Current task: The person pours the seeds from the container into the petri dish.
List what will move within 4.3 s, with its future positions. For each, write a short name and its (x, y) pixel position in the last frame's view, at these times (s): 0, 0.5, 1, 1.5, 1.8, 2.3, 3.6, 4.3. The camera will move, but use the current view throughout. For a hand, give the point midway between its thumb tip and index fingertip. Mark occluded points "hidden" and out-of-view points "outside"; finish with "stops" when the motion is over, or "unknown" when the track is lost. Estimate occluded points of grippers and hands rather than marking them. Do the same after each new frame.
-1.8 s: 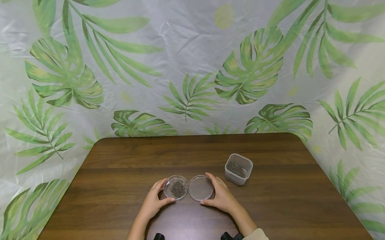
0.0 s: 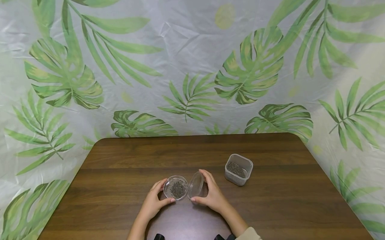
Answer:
clear round petri dish lid: (196, 185) (194, 185) (191, 184) (188, 184) (186, 183) (183, 183) (178, 184) (176, 186)
right hand: (198, 183) (195, 182) (191, 181) (188, 182) (187, 182) (186, 181) (182, 183) (180, 185)

